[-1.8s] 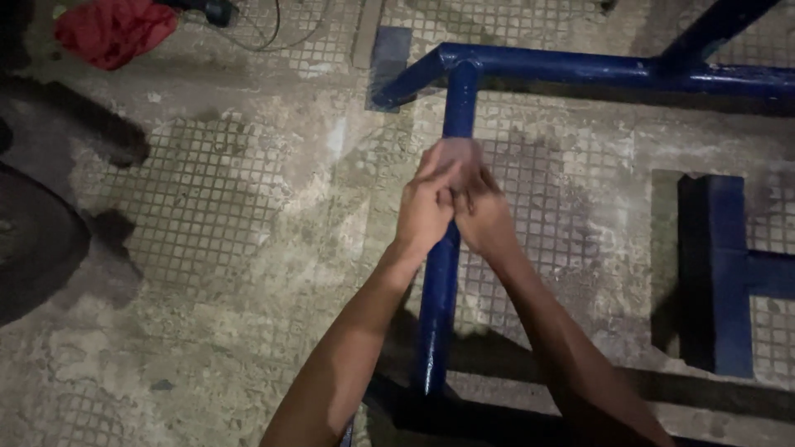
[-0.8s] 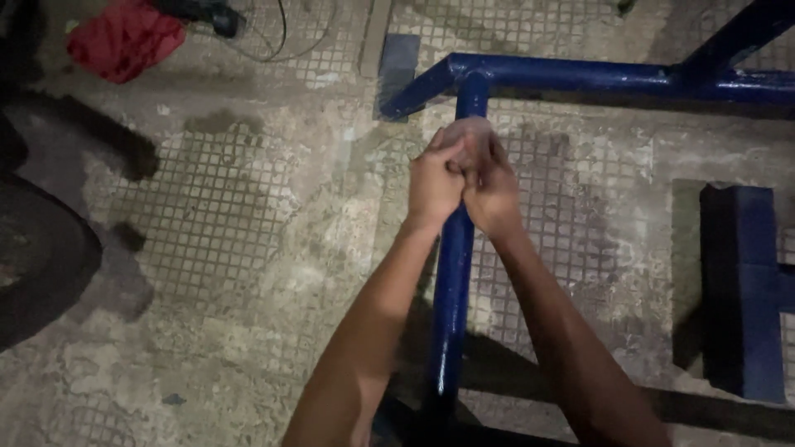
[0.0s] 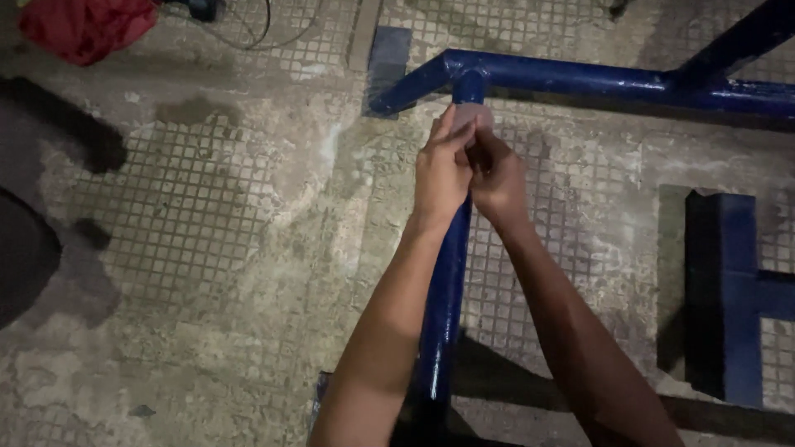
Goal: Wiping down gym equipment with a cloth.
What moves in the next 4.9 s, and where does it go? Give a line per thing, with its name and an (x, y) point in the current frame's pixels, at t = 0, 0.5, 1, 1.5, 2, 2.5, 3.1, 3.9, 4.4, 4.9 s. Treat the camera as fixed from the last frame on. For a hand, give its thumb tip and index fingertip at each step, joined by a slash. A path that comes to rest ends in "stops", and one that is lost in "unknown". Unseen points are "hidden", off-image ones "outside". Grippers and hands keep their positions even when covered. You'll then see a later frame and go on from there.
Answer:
grey-brown wiping cloth: (470, 118) (470, 101) (480, 73) (473, 78) (495, 76) (555, 66) (639, 77) (489, 60) (482, 85) (469, 140)
left hand: (462, 153)/(478, 115) (455, 140)/(468, 100) (464, 106)/(470, 68) (451, 113)/(464, 79) (482, 105)/(494, 69) (545, 112)/(554, 66) (618, 115)/(633, 81) (483, 87)/(484, 59) (474, 111)/(476, 97) (463, 165)/(467, 133)
right hand: (470, 149)/(474, 120) (459, 137)/(466, 111) (465, 103)/(471, 66) (476, 106)/(466, 74) (503, 97)/(500, 62) (549, 97)/(563, 66) (637, 93)/(645, 76) (489, 80)/(488, 65) (481, 104)/(480, 90) (470, 153)/(472, 145)

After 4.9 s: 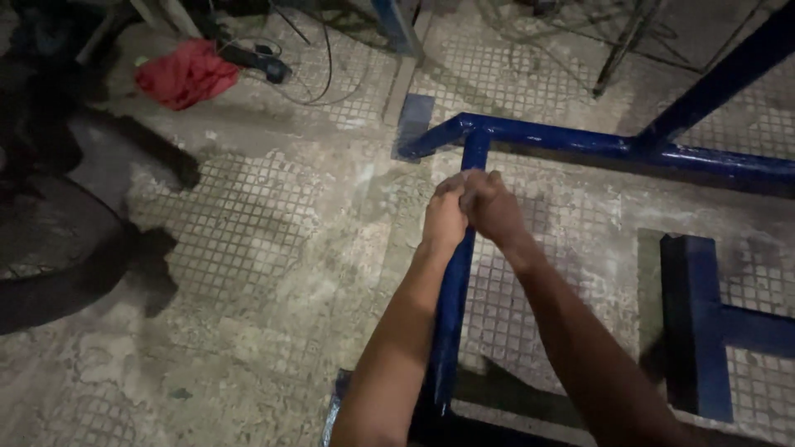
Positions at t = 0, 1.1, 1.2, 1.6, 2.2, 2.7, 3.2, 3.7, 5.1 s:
grey-brown wiping cloth: (465, 184) (443, 278) (439, 285) (438, 316) (438, 335) (438, 336) (445, 323) (438, 385) (315, 286)
left hand: (459, 205)/(463, 178) (443, 272)/(447, 254) (442, 276)/(444, 261) (434, 308)/(433, 294) (426, 323)/(429, 313) (431, 320)/(430, 311) (435, 312)/(434, 300) (418, 377)/(426, 354) (243, 421)/(241, 383)
right hand: (465, 195)/(467, 187) (436, 264)/(450, 263) (436, 272)/(451, 271) (445, 307)/(446, 295) (449, 313)/(444, 306) (449, 327)/(439, 312) (442, 302)/(440, 295) (429, 382)/(430, 375) (400, 277)/(398, 271)

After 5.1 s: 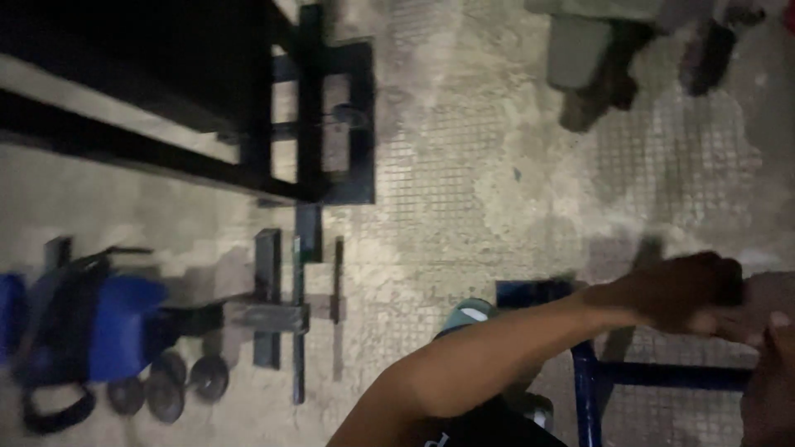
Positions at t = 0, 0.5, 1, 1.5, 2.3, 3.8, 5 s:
grey-brown wiping cloth: (768, 303) (674, 266) (423, 310) (75, 361) outside outside outside
left hand: (741, 337)/(734, 310) (664, 315)/(644, 282) (376, 342)/(389, 297) outside outside outside outside

